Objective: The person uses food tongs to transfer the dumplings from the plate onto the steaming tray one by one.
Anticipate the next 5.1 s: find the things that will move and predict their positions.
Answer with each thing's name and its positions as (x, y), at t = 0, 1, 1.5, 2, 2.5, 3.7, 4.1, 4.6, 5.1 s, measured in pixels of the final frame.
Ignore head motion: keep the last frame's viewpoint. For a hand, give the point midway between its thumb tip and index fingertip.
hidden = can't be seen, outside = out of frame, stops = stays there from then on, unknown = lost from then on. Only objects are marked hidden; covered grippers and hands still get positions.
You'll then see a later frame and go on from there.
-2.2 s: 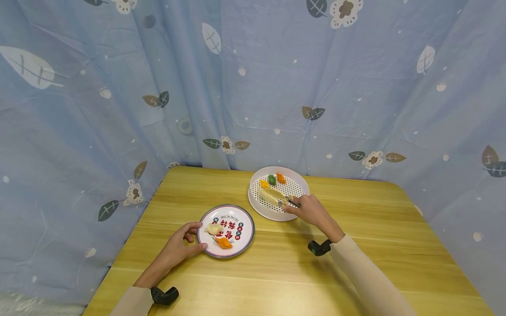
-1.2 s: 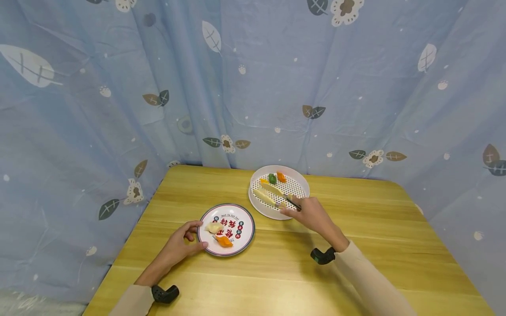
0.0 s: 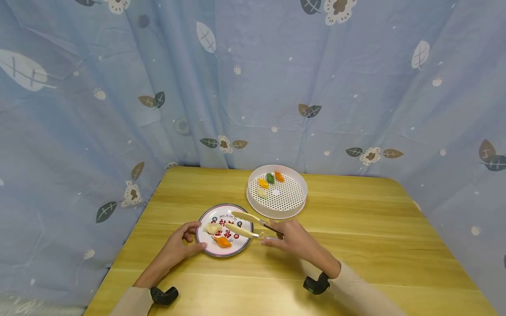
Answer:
cream-tipped food tongs: (255, 228) (247, 240) (248, 246) (248, 247) (250, 242) (263, 227) (272, 216) (282, 207) (290, 199)
orange dumpling: (223, 241) (223, 241) (223, 241) (222, 239) (224, 234) (236, 215) (248, 202) (258, 191) (270, 186)
right hand: (264, 240) (258, 252) (257, 258) (254, 253) (258, 252) (268, 234) (278, 225) (288, 214) (296, 209)

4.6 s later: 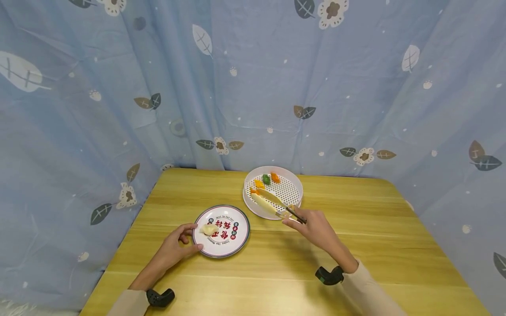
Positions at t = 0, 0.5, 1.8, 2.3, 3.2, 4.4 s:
cream-tipped food tongs: (278, 207) (286, 199) (286, 198) (286, 194) (264, 209) (238, 235)
orange dumpling: (255, 191) (266, 186) (269, 191) stops
right hand: (284, 214) (292, 209) (293, 211) (291, 204) (268, 219) (245, 244)

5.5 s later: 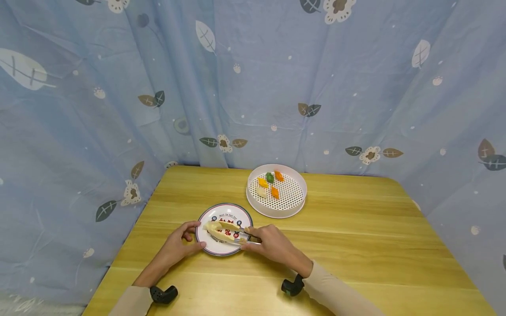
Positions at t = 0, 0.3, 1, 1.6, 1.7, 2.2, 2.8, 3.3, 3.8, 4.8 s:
cream-tipped food tongs: (235, 234) (236, 233) (245, 224) (256, 215) (258, 213) (274, 205) (289, 197) (295, 194) stops
white dumpling: (213, 226) (215, 223) (222, 214) (233, 203) (236, 201) (252, 192) (270, 184) (280, 183) (282, 184) (283, 186)
right hand: (240, 239) (243, 236) (252, 234) (264, 229) (265, 227) (278, 212) (293, 205) (300, 205) stops

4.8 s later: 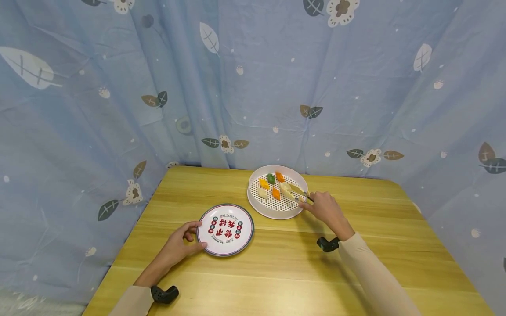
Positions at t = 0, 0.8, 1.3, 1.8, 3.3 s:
cream-tipped food tongs: (298, 194) (295, 194) (285, 203) (270, 217) (253, 233)
right hand: (304, 207) (301, 205) (290, 212) (278, 230) (265, 245)

